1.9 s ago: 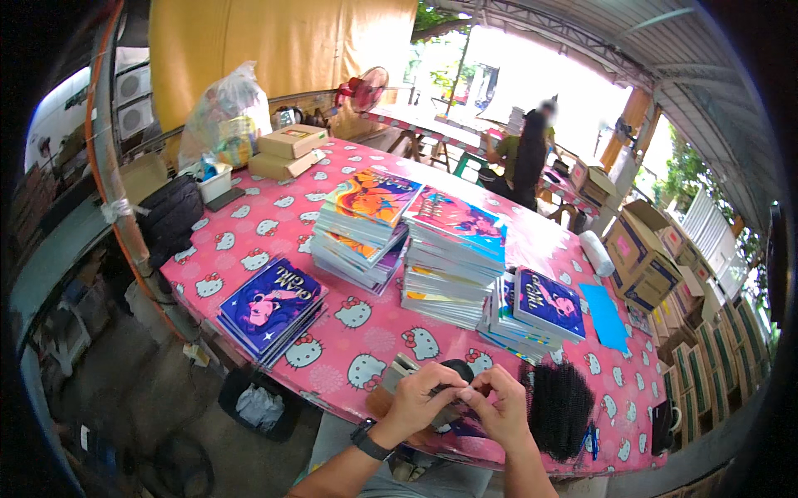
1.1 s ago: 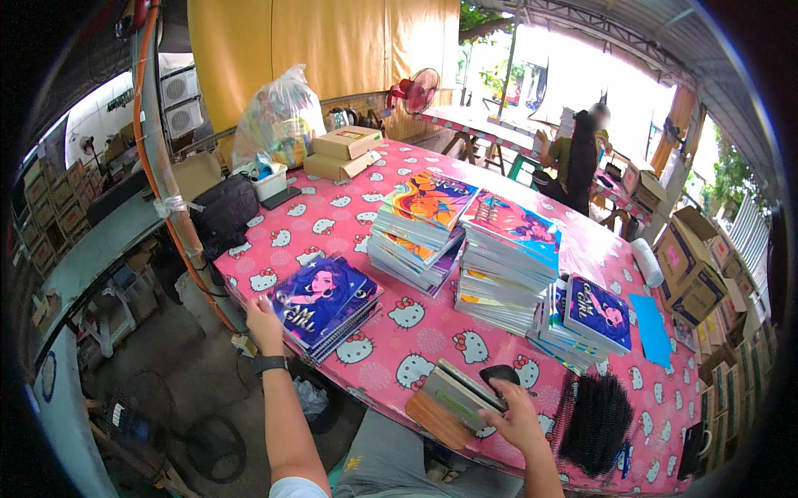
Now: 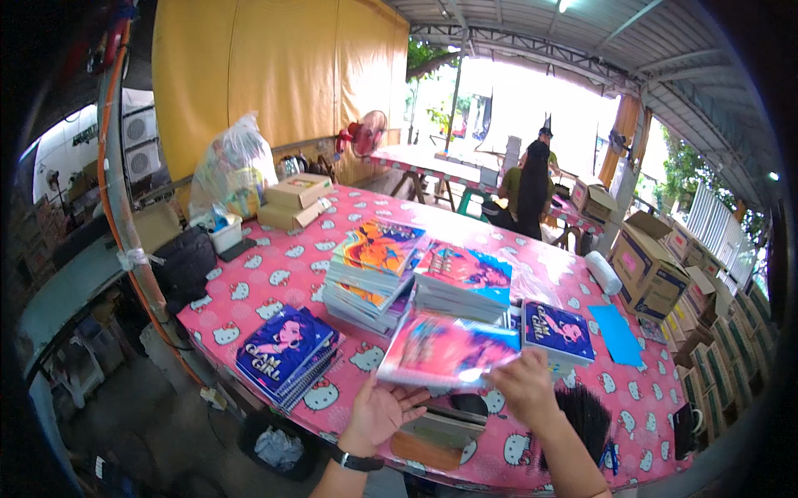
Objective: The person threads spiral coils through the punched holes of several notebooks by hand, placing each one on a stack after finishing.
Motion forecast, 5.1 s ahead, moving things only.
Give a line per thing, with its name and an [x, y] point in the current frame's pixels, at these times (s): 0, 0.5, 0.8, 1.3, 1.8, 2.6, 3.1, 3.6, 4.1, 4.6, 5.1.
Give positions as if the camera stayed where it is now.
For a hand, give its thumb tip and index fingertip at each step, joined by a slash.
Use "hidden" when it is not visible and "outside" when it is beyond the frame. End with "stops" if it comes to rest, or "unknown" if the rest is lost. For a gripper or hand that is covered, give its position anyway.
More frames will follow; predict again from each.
pink and blue Glam Girl notebook: [449, 351] [444, 422] [470, 406] [450, 408] [448, 407] [432, 417] [426, 416] [441, 418] [430, 417] stops
black spiral coil: hidden hidden hidden hidden hidden hidden hidden [542, 419] [516, 434] [500, 432] [510, 447]
left hand: [373, 376]/[403, 371] [398, 408]/[406, 401] [411, 396]/[416, 385] [393, 395]/[397, 385] [395, 385]/[397, 374] [387, 380]/[390, 375] [400, 382]/[398, 377] [432, 404]/[401, 366] [470, 458]/[479, 431] [455, 465]/[468, 447] [473, 448]/[481, 426]
right hand: [496, 383]/[487, 373] [486, 457]/[479, 442] [505, 429]/[512, 413] [501, 428]/[500, 421] [493, 431]/[494, 423] [463, 434]/[461, 428] [526, 425]/[542, 419] [547, 421]/[550, 405] [502, 443]/[503, 437] [479, 445]/[483, 439] [491, 445]/[491, 432]

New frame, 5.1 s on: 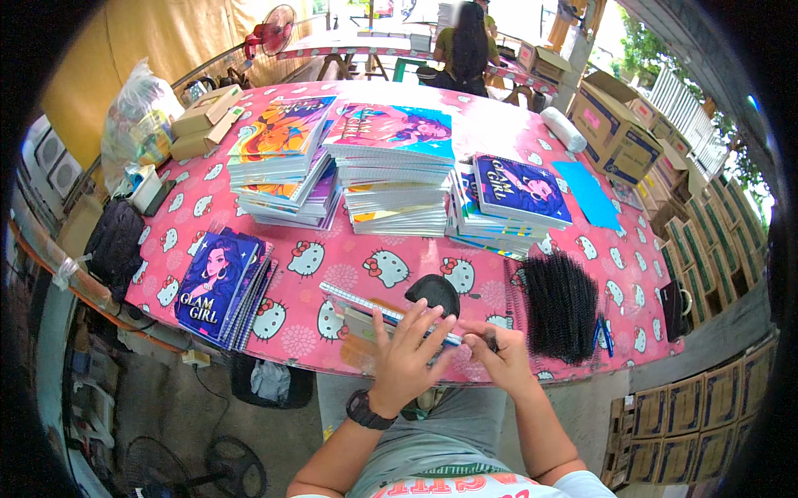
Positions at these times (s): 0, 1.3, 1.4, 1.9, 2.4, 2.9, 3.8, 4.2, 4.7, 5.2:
pink and blue Glam Girl notebook: [389, 315] [385, 317] [384, 316] [383, 315] [380, 311] [374, 309] [372, 306] [378, 315] [385, 315] [382, 306]
black rubber pad: [434, 294] [434, 294] [434, 294] [434, 294] [434, 294] [429, 295] [445, 297] [453, 319] [443, 306] [427, 298]
black spiral coil: [491, 341] [491, 338] [488, 339] [489, 339] [485, 328] [490, 359] [465, 335] [463, 342] [472, 342] [467, 334]
left hand: [448, 347]/[449, 320] [445, 350]/[447, 322] [447, 350]/[447, 321] [459, 342]/[460, 311] [447, 345]/[453, 330] [449, 344]/[447, 331] [447, 338]/[441, 320] [425, 335]/[414, 304] [422, 335]/[401, 287] [367, 311]/[306, 270]
right hand: [467, 341]/[465, 325] [468, 337]/[461, 325] [473, 333]/[464, 322] [473, 345]/[470, 328] [467, 345]/[461, 320] [435, 301]/[429, 289] [438, 326]/[431, 293] [466, 321]/[444, 313] [445, 314]/[432, 304] [433, 307]/[420, 295]

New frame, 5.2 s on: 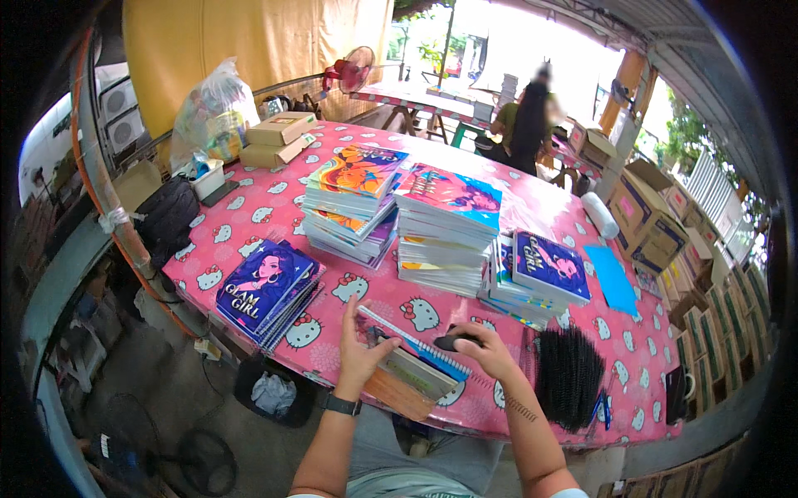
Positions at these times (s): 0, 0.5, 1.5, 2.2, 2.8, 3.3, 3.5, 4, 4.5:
pink and blue Glam Girl notebook: [411, 344] [422, 349] [428, 359] [458, 356] [448, 359] stops
black rubber pad: [454, 341] [445, 331] [433, 324] [471, 346] stops
black spiral coil: [480, 380] [462, 369] [442, 360] [462, 340] [453, 340] [448, 351] [449, 353] [451, 361] [441, 352]
left hand: [398, 344]/[353, 296] [401, 334]/[377, 299] [393, 328]/[384, 305] [437, 331]/[440, 321] [441, 339]/[443, 330] [433, 349]/[436, 340] [432, 351]/[434, 342] [424, 357]/[421, 352] [433, 359]/[426, 350]
right hand: [457, 350]/[447, 340] [451, 335]/[439, 332] [439, 324]/[426, 318] [458, 346]/[460, 331] [448, 360]/[462, 337] [421, 381]/[454, 325] [437, 356]/[446, 338] [430, 366]/[443, 353] [436, 364]/[446, 352]

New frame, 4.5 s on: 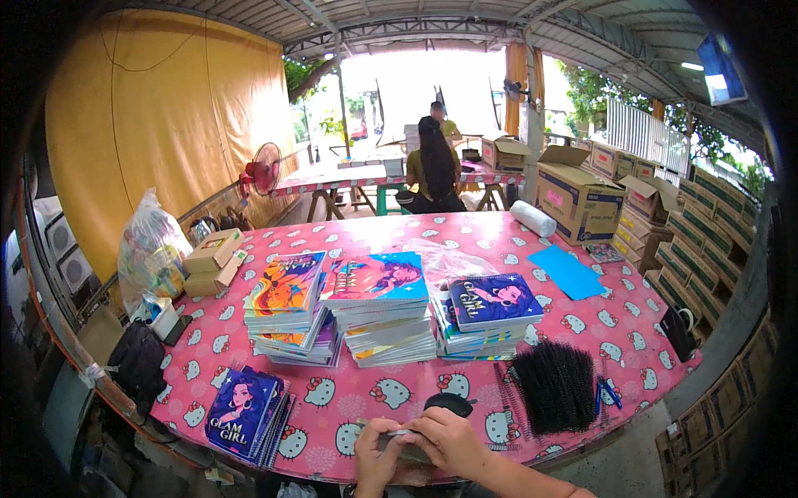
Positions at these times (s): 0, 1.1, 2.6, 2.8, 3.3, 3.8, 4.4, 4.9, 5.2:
pink and blue Glam Girl notebook: [403, 436] [215, 414] [315, 407] [321, 365] [366, 275] [374, 273] stops
purple Glam Girl notebook with blue back: [495, 299] [495, 299] [495, 299] [492, 297] [488, 298] [425, 411] [424, 452] [392, 430] [392, 424]
black spiral coil: [401, 432] [240, 393] [308, 387] [308, 346] [373, 296] stops
left hand: [405, 434]/[397, 429] [230, 363]/[221, 356] [287, 420]/[285, 404] [286, 390]/[280, 372] [353, 304]/[358, 285] [375, 408]/[394, 399] [371, 469]/[378, 458] [347, 426]/[339, 413] [344, 427]/[336, 410]
right hand: [405, 441]/[410, 428] [491, 431]/[488, 426] [488, 323]/[490, 300] [486, 328]/[487, 301] [484, 329]/[482, 301] [458, 429]/[435, 415] [464, 431]/[459, 416] [454, 437]/[449, 430] [450, 442]/[447, 431]

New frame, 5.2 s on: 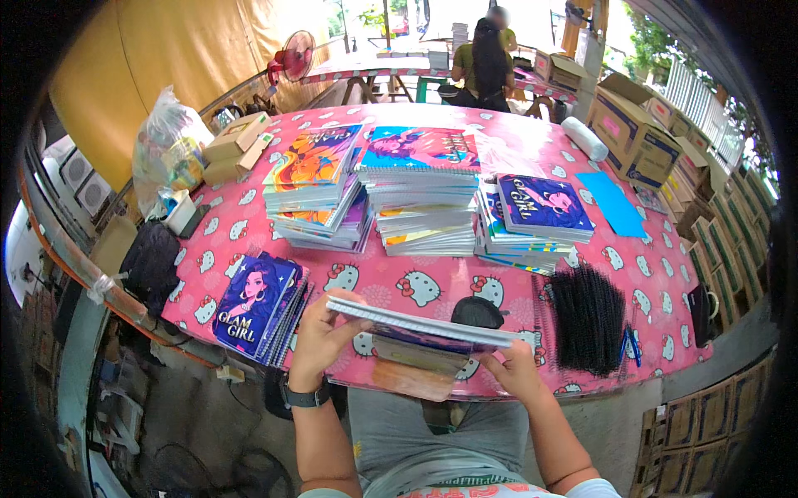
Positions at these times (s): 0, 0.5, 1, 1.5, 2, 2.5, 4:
purple Glam Girl notebook with blue back: [421, 327] [408, 328] [419, 335] [420, 333] [416, 334] [426, 338] [413, 343]
left hand: [366, 325]/[360, 304] [342, 314]/[350, 305] [373, 307]/[374, 307] [384, 307]/[387, 308] [371, 309]/[373, 306] [374, 298]/[376, 300] [476, 361]/[465, 330]
right hand: [478, 357]/[477, 343] [453, 352]/[461, 339] [469, 324]/[474, 314] [476, 325]/[467, 326] [461, 320]/[456, 320] [485, 315]/[465, 313] [534, 367]/[524, 332]

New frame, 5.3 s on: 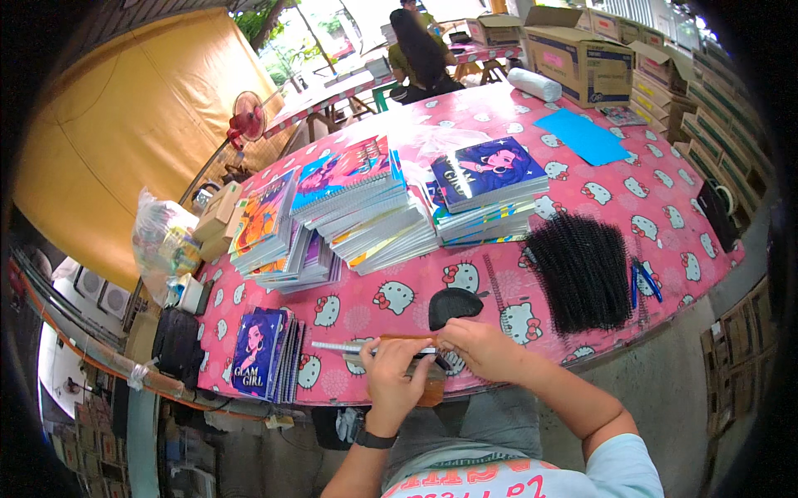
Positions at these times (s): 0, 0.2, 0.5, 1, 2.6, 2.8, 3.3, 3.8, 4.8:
black rubber pad: [454, 306] [454, 306] [454, 306] [454, 306] [465, 291] [468, 299] [467, 308] [463, 318] [463, 328]
black spiral coil: [445, 352] [441, 350] [459, 351] [457, 352] [485, 359] [483, 364] [506, 339] [499, 358] [494, 356]
left hand: [430, 358]/[430, 341] [433, 355]/[432, 338] [436, 358]/[436, 344] [436, 362]/[430, 351] [432, 356]/[430, 344] [433, 356]/[430, 344] [435, 342]/[437, 332] [439, 363]/[437, 348] [435, 369]/[424, 350]
right hand: [449, 350]/[442, 343] [442, 357]/[446, 349] [459, 360]/[452, 342] [458, 357]/[450, 344] [471, 282]/[478, 265] [470, 303]/[478, 276] [476, 338]/[470, 296] [466, 339]/[463, 304] [497, 330]/[459, 334]

